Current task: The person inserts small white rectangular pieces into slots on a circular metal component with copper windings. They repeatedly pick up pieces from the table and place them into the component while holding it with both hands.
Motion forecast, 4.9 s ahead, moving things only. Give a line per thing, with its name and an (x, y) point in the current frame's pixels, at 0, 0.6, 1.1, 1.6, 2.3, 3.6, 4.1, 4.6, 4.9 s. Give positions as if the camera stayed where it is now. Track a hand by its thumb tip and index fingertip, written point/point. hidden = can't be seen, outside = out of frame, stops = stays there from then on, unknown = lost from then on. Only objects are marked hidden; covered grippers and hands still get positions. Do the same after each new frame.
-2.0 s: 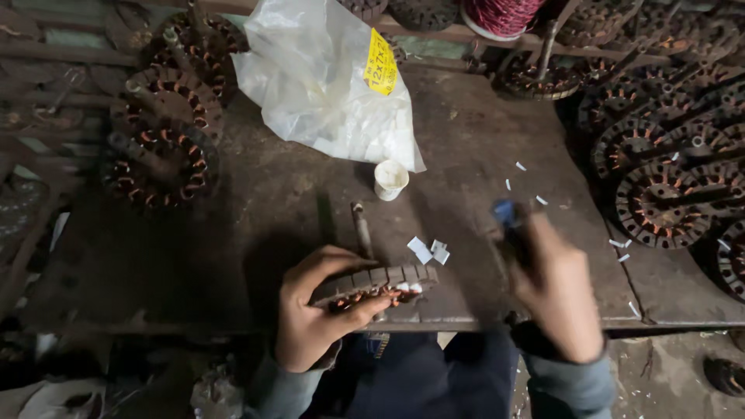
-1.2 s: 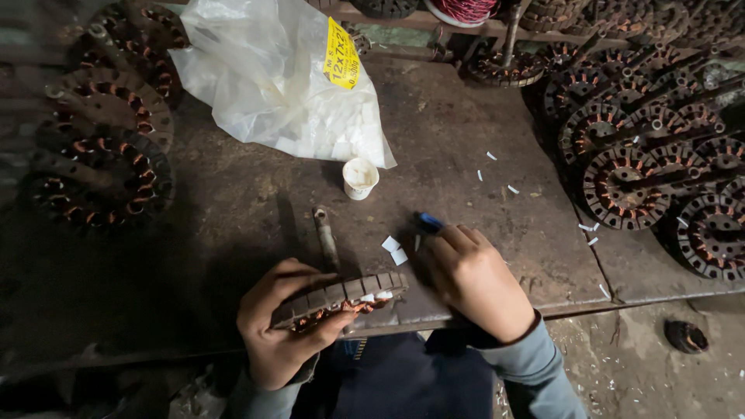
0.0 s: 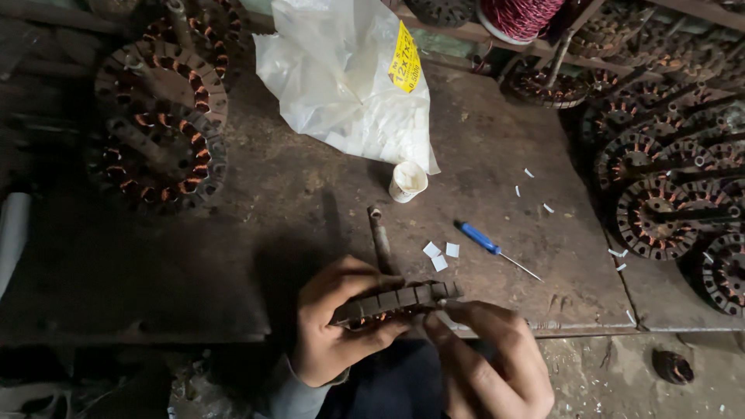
metal stator with copper windings and shaft: (393, 303) (395, 302) (408, 306) (426, 313) (438, 320) (418, 342) (412, 382) (412, 395) (411, 396)
small white insulation piece: (421, 321) (415, 318) (429, 318) (455, 318) hidden hidden hidden (425, 395) (424, 394)
left hand: (406, 326)/(390, 279) (404, 325)/(391, 277) (420, 326)/(407, 280) (437, 333)/(433, 284) (437, 340)/(446, 292) (439, 382)/(419, 320) (418, 407)/(409, 364) (416, 408)/(411, 380) (420, 408)/(414, 372)
right hand: (435, 339)/(439, 323) (420, 344)/(425, 328) (438, 341)/(444, 332) (469, 371)/(466, 323) (472, 373)/(476, 332) (446, 364)/(467, 349) (415, 398)/(441, 348) outside/(438, 372) outside/(434, 369)

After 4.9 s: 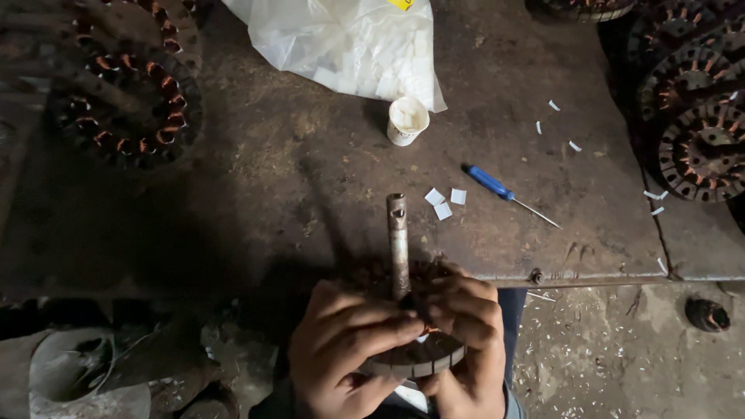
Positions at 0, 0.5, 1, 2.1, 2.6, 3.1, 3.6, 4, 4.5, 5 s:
metal stator with copper windings and shaft: (410, 340) (419, 300) (426, 271) (396, 253) (393, 247) (404, 237) (421, 238) (426, 251) (439, 263) (453, 267)
small white insulation piece: (458, 197) (458, 197) (458, 197) (458, 197) (454, 197) (465, 215) (481, 242) (455, 269) (464, 283) (474, 288)
left hand: (419, 351)/(411, 317) (413, 318)/(412, 271) (419, 289)/(405, 249) (408, 264)/(392, 233) (394, 268)/(369, 235) (406, 254)/(392, 220) (430, 254)/(417, 215) (433, 271)/(424, 228) (447, 284)/(426, 245) (455, 296)/(457, 246)
right hand: (412, 387)/(435, 314) (431, 311)/(444, 258) (457, 282)/(483, 239) (473, 266)/(460, 238) (461, 209)/(457, 183) (470, 215)/(460, 190) (499, 277)/(501, 262) (464, 287)/(477, 270) (474, 317)/(482, 272) (495, 312)/(499, 293)

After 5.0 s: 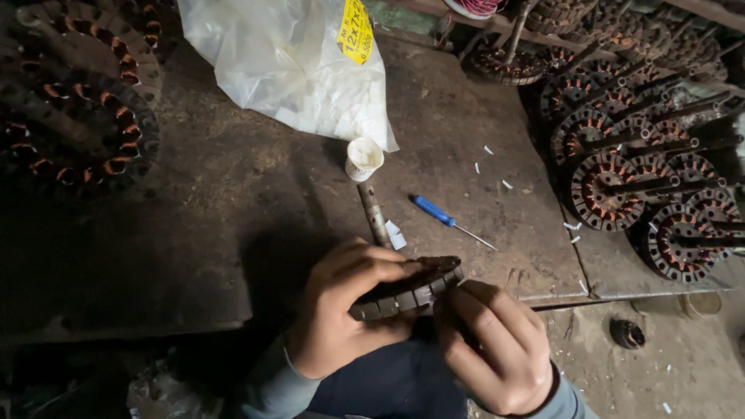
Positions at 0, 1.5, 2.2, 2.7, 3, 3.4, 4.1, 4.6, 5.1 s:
metal stator with copper windings and shaft: (406, 292) (421, 291) (407, 294) (390, 310) (395, 331) (400, 341) (398, 309) (391, 311) (373, 276)
small white insulation piece: (426, 310) hidden hidden hidden hidden (411, 338) hidden hidden hidden
left hand: (409, 320)/(410, 272) (402, 312)/(427, 266) (401, 320)/(414, 270) (402, 348)/(390, 287) (405, 365)/(393, 311) (411, 373)/(403, 319) (382, 338)/(392, 292) (376, 335)/(374, 285) (370, 298)/(363, 256)
right hand: (446, 333)/(448, 314) (437, 337)/(442, 306) (438, 354)/(446, 309) (408, 320)/(419, 268) (398, 358)/(422, 297) (403, 383)/(426, 315) (401, 326)/(425, 260) (405, 307)/(424, 274) (387, 294)/(400, 290)

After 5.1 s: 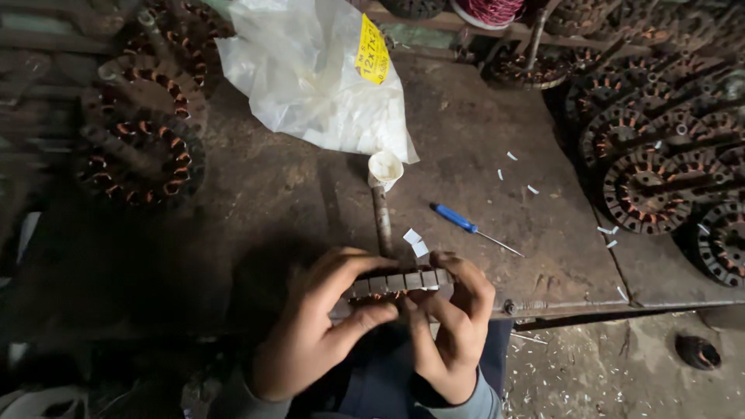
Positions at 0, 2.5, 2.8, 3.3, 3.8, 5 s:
small white insulation piece: (420, 249) hidden (424, 290) (427, 301) (428, 296) (422, 293)
right hand: (412, 302)/(424, 298) (422, 309)/(430, 291) (437, 319)/(452, 296) (437, 316)/(454, 320) (430, 302)/(443, 306) (428, 322)/(459, 234)

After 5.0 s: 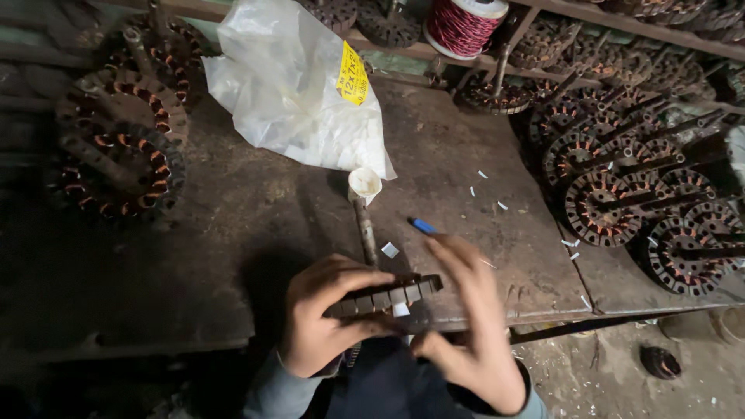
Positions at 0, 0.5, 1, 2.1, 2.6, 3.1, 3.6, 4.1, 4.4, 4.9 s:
metal stator with copper windings and shaft: (383, 298) (382, 343) (384, 352) (383, 357) (389, 365) (389, 322) (380, 301) (373, 278) (372, 283) (341, 299)
small white insulation piece: (400, 310) hidden hidden (389, 354) (396, 359) hidden hidden hidden hidden hidden
left hand: (402, 327)/(384, 276) (396, 367)/(379, 323) (405, 360)/(386, 330) (402, 374)/(383, 329) (403, 390)/(382, 340) (380, 343)/(382, 293) (379, 315)/(362, 278) (372, 296)/(368, 270) (370, 298)/(363, 284) (341, 327)/(328, 295)
right hand: (407, 339)/(434, 252) (385, 367)/(404, 317) (387, 392)/(403, 327) (378, 396)/(402, 331) (382, 393)/(411, 335) (399, 334)/(415, 280) (398, 314)/(418, 266) (389, 309)/(398, 293) (381, 307)/(400, 288) (420, 282)/(441, 251)

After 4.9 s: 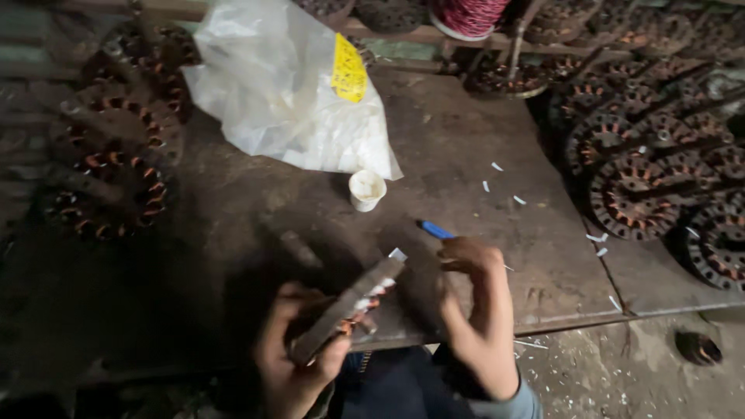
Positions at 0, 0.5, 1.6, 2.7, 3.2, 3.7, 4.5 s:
metal stator with copper windings and shaft: (347, 310) (352, 309) (385, 309) (399, 311) (401, 309) (412, 303) (398, 314)
small white insulation piece: (397, 254) hidden (419, 317) hidden hidden hidden hidden
left hand: (347, 340)/(334, 305) (352, 340)/(338, 304) (394, 330)/(382, 293) (403, 338)/(392, 294) (409, 333)/(399, 286) (419, 324)/(409, 283) (419, 349)/(396, 291)
right hand: (430, 289)/(451, 255) (413, 275)/(411, 249) (432, 333)/(443, 318) (436, 353)/(444, 338) (437, 370)/(437, 318) (424, 343)/(439, 317) (418, 362)/(429, 321)

